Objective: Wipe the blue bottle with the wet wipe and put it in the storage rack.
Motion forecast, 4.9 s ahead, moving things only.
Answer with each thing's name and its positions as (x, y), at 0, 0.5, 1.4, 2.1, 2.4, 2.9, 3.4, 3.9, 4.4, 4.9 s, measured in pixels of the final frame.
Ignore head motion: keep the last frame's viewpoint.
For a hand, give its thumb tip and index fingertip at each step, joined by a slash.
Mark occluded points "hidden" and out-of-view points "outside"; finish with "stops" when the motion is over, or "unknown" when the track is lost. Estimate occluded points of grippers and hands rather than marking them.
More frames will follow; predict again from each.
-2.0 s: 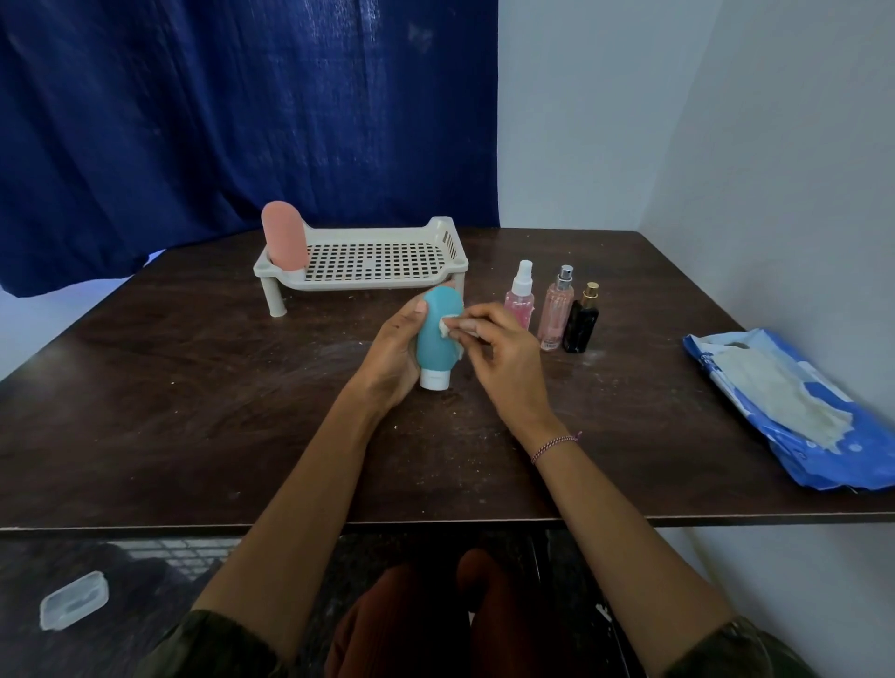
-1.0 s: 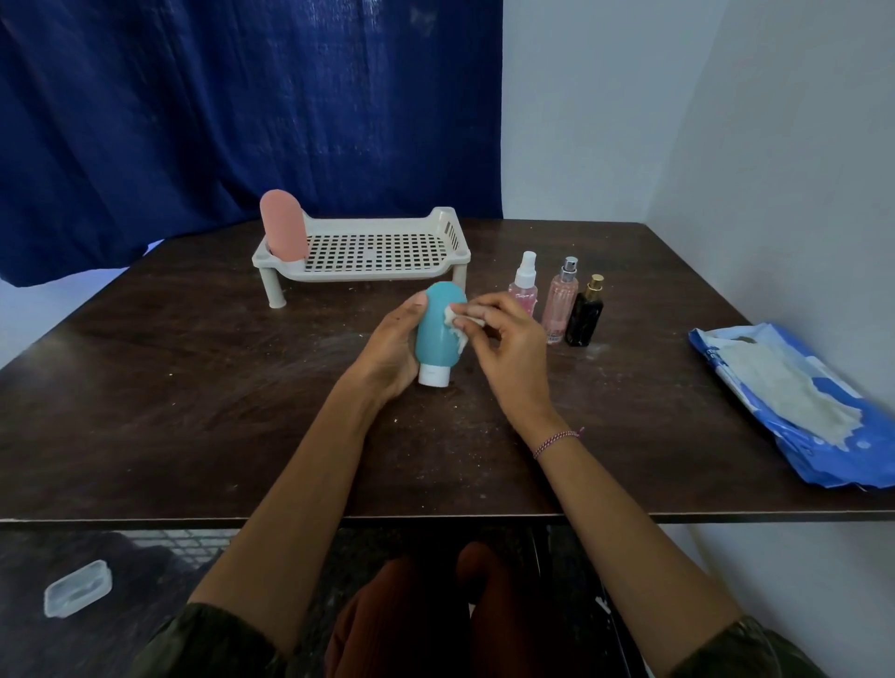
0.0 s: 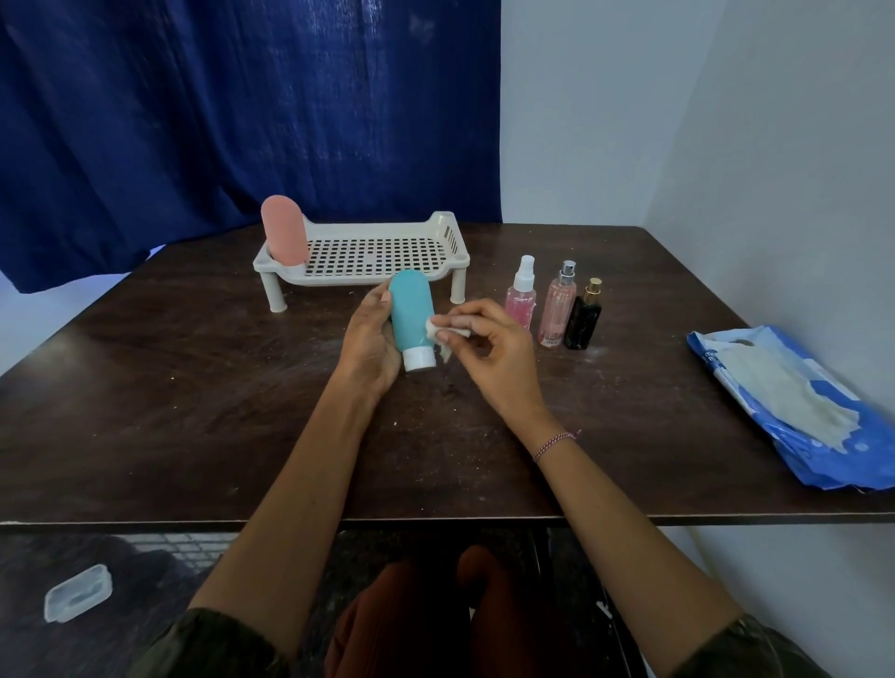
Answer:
blue squeeze bottle with white cap: (413, 320) (444, 340) (428, 309) (423, 301) (414, 296) (436, 310) (444, 320) (418, 303) (412, 292) (431, 311)
crumpled white wet wipe: (438, 334) (450, 321) (473, 307) (470, 311) (444, 318) (464, 312) (437, 327) (456, 312) (445, 325) (438, 326)
left hand: (388, 294)/(404, 282) (428, 309)/(449, 305) (404, 291)/(415, 292) (391, 288)/(412, 284) (389, 285)/(399, 278) (420, 293)/(434, 285) (438, 303)/(448, 288) (386, 288)/(409, 280) (380, 282)/(395, 275) (410, 291)/(442, 292)
right hand: (442, 333)/(438, 314) (458, 322)/(457, 303) (470, 315)/(475, 294) (469, 316)/(471, 295) (456, 327)/(452, 306) (471, 318)/(468, 299) (452, 326)/(450, 307) (466, 314)/(462, 295) (451, 322)/(454, 303) (453, 330)/(449, 313)

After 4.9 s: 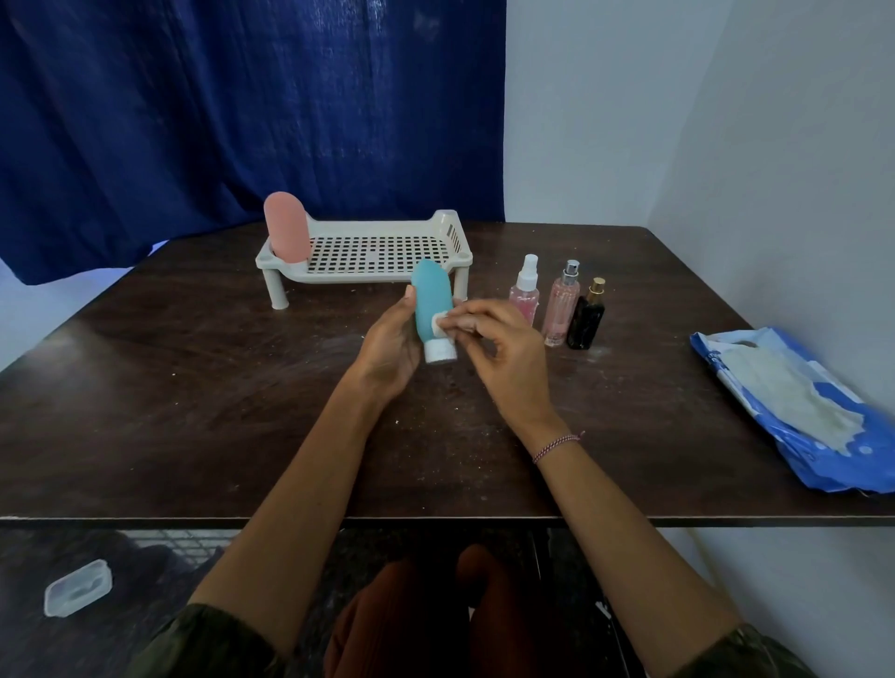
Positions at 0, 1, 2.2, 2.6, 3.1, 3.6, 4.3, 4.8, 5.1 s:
blue squeeze bottle with white cap: (434, 309) (445, 337) (464, 346) (450, 328) (430, 307) (424, 305) (424, 304) (370, 235) (344, 228)
crumpled white wet wipe: (441, 324) (473, 312) (496, 300) (474, 321) (488, 338) (482, 336) (461, 366) stops
left hand: (413, 289)/(445, 290) (462, 319)/(475, 297) (470, 332)/(476, 305) (456, 316)/(451, 286) (436, 298)/(416, 270) (434, 299)/(407, 271) (438, 305)/(405, 275) (365, 244)/(340, 230) (342, 252)/(318, 231)
right hand: (456, 328)/(452, 311) (486, 309)/(480, 294) (502, 298)/(496, 282) (479, 311)/(473, 301) (496, 307)/(480, 317) (460, 340)/(471, 325) (433, 325)/(453, 303) (371, 245)/(389, 233) (350, 240)/(361, 229)

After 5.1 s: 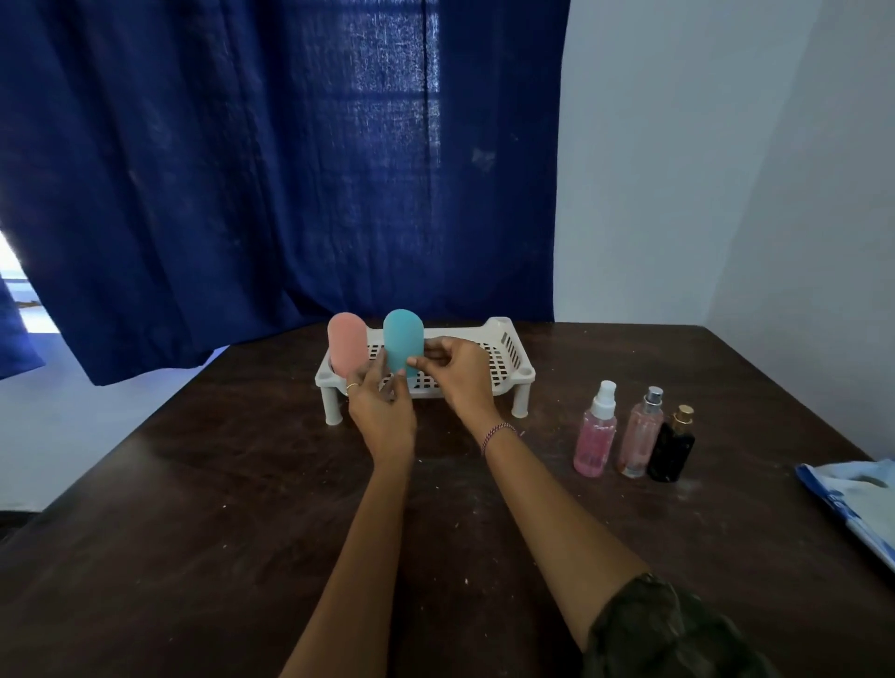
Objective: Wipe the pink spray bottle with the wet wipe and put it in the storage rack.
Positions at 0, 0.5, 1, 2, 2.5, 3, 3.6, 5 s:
blue squeeze bottle with white cap: (404, 347) (389, 348) stops
crumpled white wet wipe: (527, 494) (527, 494) (527, 494) (527, 494) (527, 494) (527, 494) (525, 499) (534, 430)
pink spray bottle with white nozzle: (596, 433) (596, 433) (596, 433) (596, 433) (598, 439) (505, 442) (494, 439) (513, 465)
left hand: (402, 371)/(378, 348) (392, 375)/(371, 361) (382, 374)/(361, 361) (574, 368)/(572, 353) (555, 393)/(559, 376) (496, 407)/(478, 383) (481, 403)/(465, 383) (504, 414)/(499, 397)
right hand: (410, 358)/(420, 345) (395, 362)/(404, 350) (399, 363)/(415, 342) (599, 401)/(603, 369) (577, 404)/(575, 372) (519, 389)/(513, 370) (517, 481)/(525, 482) (530, 445)/(544, 434)

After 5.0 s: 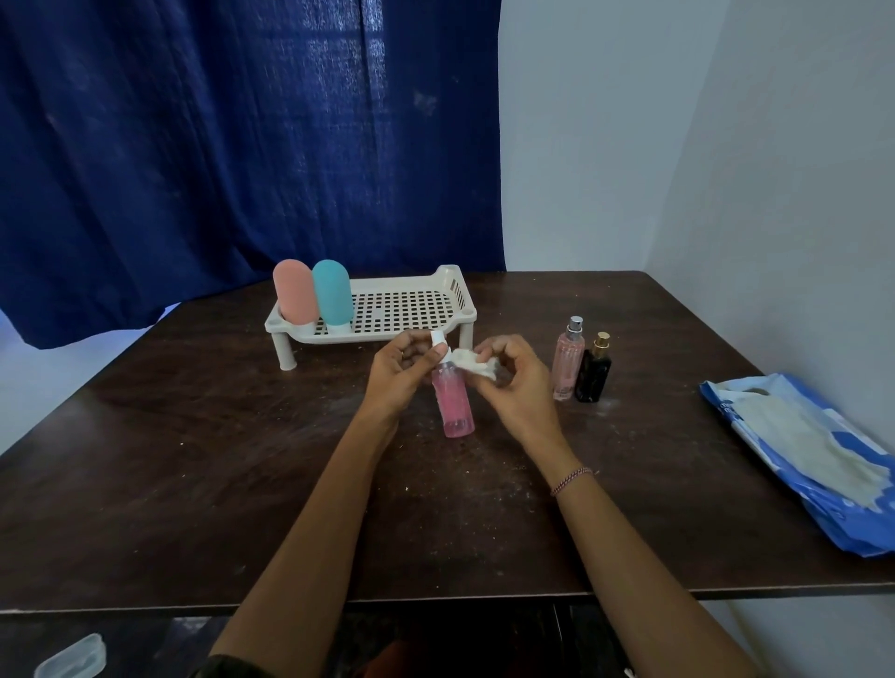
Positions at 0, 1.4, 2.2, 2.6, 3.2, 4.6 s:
crumpled white wet wipe: (474, 363) (444, 381) (442, 385) (437, 385) (444, 391) (462, 400)
left hand: (443, 348)/(440, 333) (442, 349)/(432, 340) (440, 344)/(425, 338) (439, 342)/(424, 336) (437, 342)/(421, 339) (426, 341)/(407, 344)
right hand: (465, 373)/(477, 361) (453, 380)/(437, 365) (457, 390)/(441, 369) (453, 397)/(439, 370) (456, 399)/(446, 382) (472, 401)/(458, 388)

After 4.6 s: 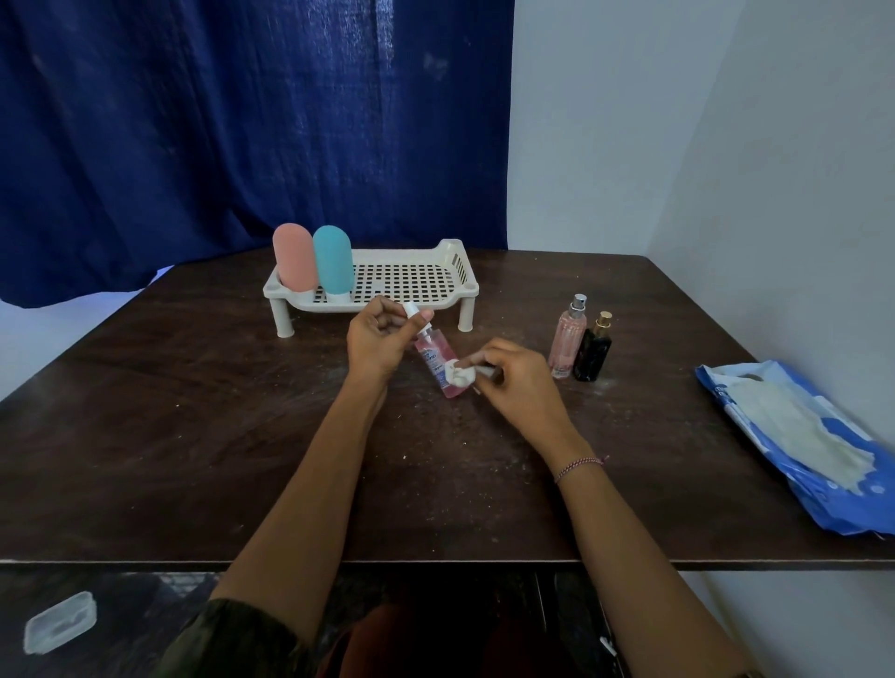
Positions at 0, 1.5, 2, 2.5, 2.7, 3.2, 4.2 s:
crumpled white wet wipe: (461, 373) (457, 379) (459, 379) (462, 371) (457, 363) (460, 351) (444, 370)
left hand: (427, 313)/(408, 315) (420, 313)/(422, 299) (419, 316)/(423, 297) (430, 316)/(437, 295) (434, 317)/(443, 295) (444, 320)/(455, 292) (439, 322)/(438, 290)
right hand: (471, 375)/(458, 361) (467, 379)/(457, 363) (468, 381)/(456, 366) (471, 370)/(461, 354) (466, 367)/(457, 351) (470, 355)/(462, 335) (456, 375)/(445, 360)

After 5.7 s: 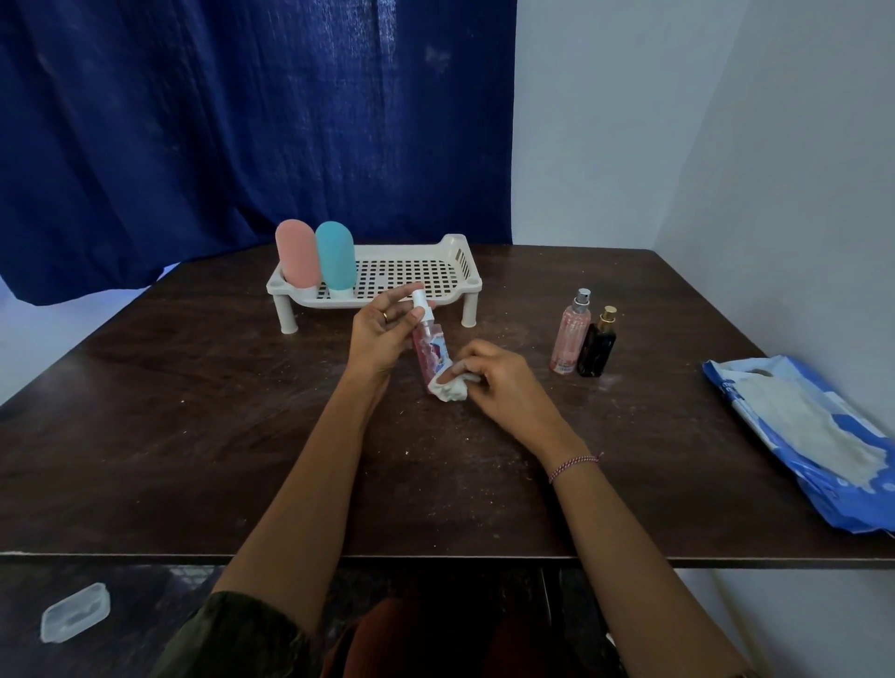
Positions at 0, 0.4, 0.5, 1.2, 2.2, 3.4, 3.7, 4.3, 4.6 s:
crumpled white wet wipe: (447, 386) (447, 376) (452, 377) (461, 356) (475, 346) (440, 359) (445, 364) (451, 380) (467, 389)
pink spray bottle with white nozzle: (429, 345) (433, 345) (434, 346) (446, 354) (452, 357) (439, 354) (435, 352) (427, 350) (427, 349)
left hand: (421, 313)/(417, 286) (421, 314)/(422, 285) (422, 313)/(423, 286) (439, 318)/(442, 289) (450, 322)/(455, 293) (437, 313)/(440, 288) (436, 316)/(429, 289) (422, 314)/(412, 292) (418, 315)/(408, 292)
right hand: (468, 382)/(446, 373) (461, 378)/(448, 366) (462, 377)/(450, 364) (468, 356)/(459, 338) (480, 351)/(473, 330) (454, 371)/(445, 352) (456, 373)/(449, 360) (451, 386)/(443, 376) (462, 384)/(456, 379)

